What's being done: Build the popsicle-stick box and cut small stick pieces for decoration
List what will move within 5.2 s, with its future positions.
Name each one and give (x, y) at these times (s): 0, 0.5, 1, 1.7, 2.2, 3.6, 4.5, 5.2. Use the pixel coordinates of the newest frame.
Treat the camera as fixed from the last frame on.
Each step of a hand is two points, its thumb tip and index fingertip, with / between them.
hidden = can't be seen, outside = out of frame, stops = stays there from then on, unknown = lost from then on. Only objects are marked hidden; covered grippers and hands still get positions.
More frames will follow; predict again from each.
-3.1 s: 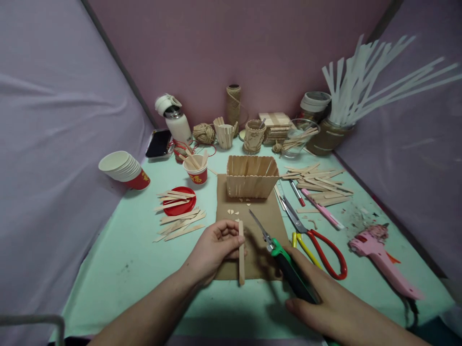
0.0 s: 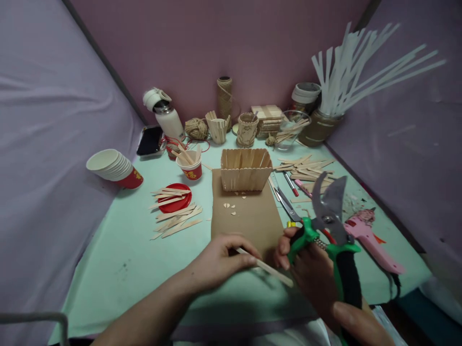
green and black pruning shears: (329, 244) (326, 245) (280, 247) (272, 247) (270, 246) (267, 249) (282, 245) (290, 239)
wooden popsicle stick: (265, 266) (259, 264) (244, 243) (245, 245) (246, 245) (241, 253) (238, 244) (168, 195)
left hand: (258, 259)/(259, 257) (270, 277)/(265, 267) (248, 231)/(245, 226) (251, 233)/(248, 226) (251, 234)/(250, 231) (248, 238)/(245, 236) (248, 241)/(242, 228) (178, 205)/(183, 200)
right hand: (344, 303)/(293, 233) (346, 323)/(275, 242) (287, 290)/(265, 238) (294, 292)/(263, 246) (291, 291)/(259, 247) (289, 289)/(263, 264) (288, 277)/(266, 251) (285, 240)/(263, 248)

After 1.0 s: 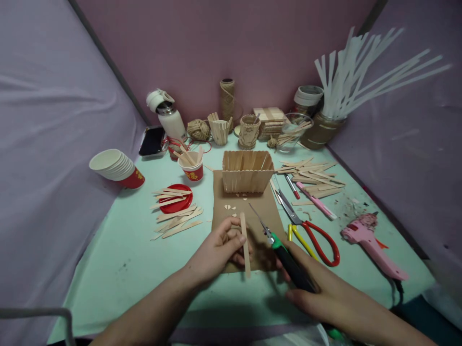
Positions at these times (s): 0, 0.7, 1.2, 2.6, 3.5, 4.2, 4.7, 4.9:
green and black pruning shears: (282, 251) (273, 250) (271, 249) (268, 252) (284, 248) (292, 242) stops
wooden popsicle stick: (245, 245) (246, 248) (247, 248) (242, 256) (239, 247) (170, 195) hidden hidden
left hand: (249, 234)/(246, 229) (252, 236)/(249, 228) (252, 236)/(251, 233) (250, 241)/(246, 239) (249, 244)/(243, 230) (180, 206)/(185, 201) (193, 150)/(195, 148) (197, 150)/(198, 151)
right hand: (289, 295)/(266, 241) (295, 297)/(264, 249) (293, 296)/(260, 250) (290, 293)/(264, 268) (289, 281)/(267, 255) (287, 243)/(264, 251) stops

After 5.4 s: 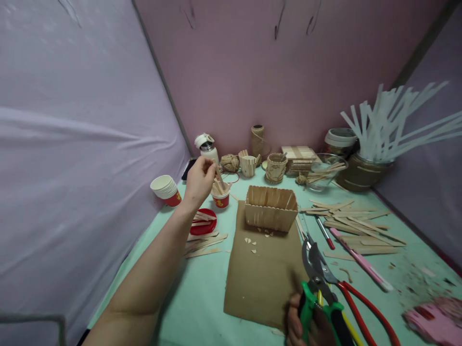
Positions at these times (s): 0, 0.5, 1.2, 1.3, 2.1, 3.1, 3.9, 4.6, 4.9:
green and black pruning shears: (319, 299) (310, 308) (293, 305) (293, 305) (293, 307) (291, 313) (290, 314) (304, 316) (302, 323)
wooden popsicle stick: (218, 181) (264, 282) (263, 286) (263, 286) (263, 291) (261, 301) (258, 302) (255, 282) (255, 280)
left hand: (218, 165)/(218, 166) (272, 265)/(264, 262) (270, 272)/(268, 270) (270, 272)/(269, 270) (271, 275)/(270, 275) (278, 282)/(268, 280) (276, 286)/(267, 281) (267, 268)/(266, 259) (266, 266)/(266, 254)
right hand: (313, 301)/(288, 302) outside/(301, 296) outside/(284, 304) outside/(283, 304) outside/(281, 307) outside/(284, 331) outside/(282, 328) outside/(287, 311) outside/(284, 331)

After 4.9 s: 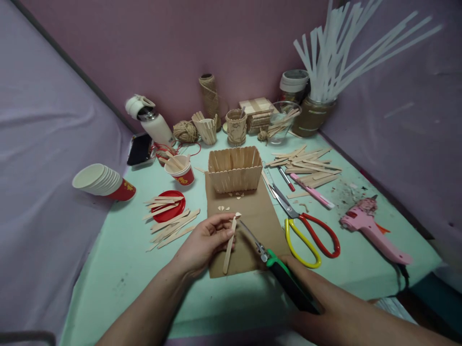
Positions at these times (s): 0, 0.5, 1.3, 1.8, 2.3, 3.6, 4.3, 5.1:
green and black pruning shears: (274, 263) (271, 262) (268, 254) (281, 247) (276, 238) (272, 246) (270, 249) (267, 250)
wooden popsicle stick: (230, 246) (229, 248) (232, 249) (206, 223) (168, 202) hidden hidden hidden
wooden popsicle stick: hidden hidden hidden hidden hidden (226, 220) (240, 247) (238, 248)
left hand: (237, 230)/(237, 217) (240, 232)/(236, 205) (242, 236)/(237, 212) (210, 209)/(210, 203) (168, 207)/(179, 203) (224, 200)/(220, 204) (245, 225)/(242, 225) (244, 229)/(244, 232)
right hand: (289, 318)/(262, 276) (288, 318)/(258, 268) (275, 291)/(262, 271) (290, 291)/(267, 263) (286, 279)/(266, 235) (289, 310)/(245, 249) (290, 301)/(258, 253) (290, 300)/(254, 248)

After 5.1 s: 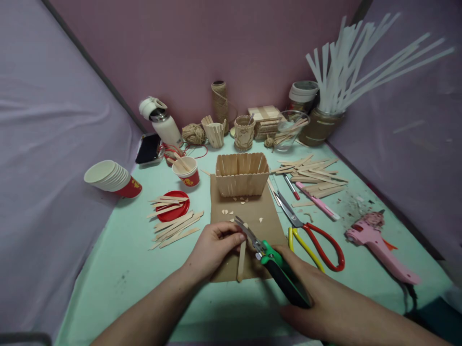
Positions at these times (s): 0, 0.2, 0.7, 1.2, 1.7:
wooden popsicle stick: (242, 254) (241, 254) (239, 260) (235, 263) (228, 258)
left hand: (249, 234)/(248, 238) (249, 235)/(249, 238) (250, 236)/(245, 240) (251, 236)/(245, 240) (243, 236)/(239, 236)
right hand: (293, 311)/(258, 255) (293, 311)/(259, 257) (292, 304)/(263, 273) (280, 296)/(264, 276) (288, 303)/(263, 264)

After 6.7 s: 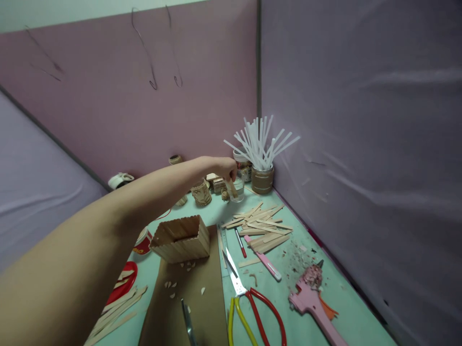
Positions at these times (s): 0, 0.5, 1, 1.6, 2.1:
green and black pruning shears: (190, 333) (196, 342) outside outside (196, 343)
bunch of popsicle sticks: (231, 186) (227, 174) (225, 178) (230, 172) (243, 173)
left hand: (226, 181)/(233, 182) (217, 169)/(223, 168) (220, 179)/(219, 175) (223, 175)/(222, 171) (231, 175)/(233, 172)
right hand: (273, 290)/(269, 287) (273, 290)/(278, 295) (259, 289)/(257, 285) (254, 288)/(248, 275) (263, 295)/(256, 286)

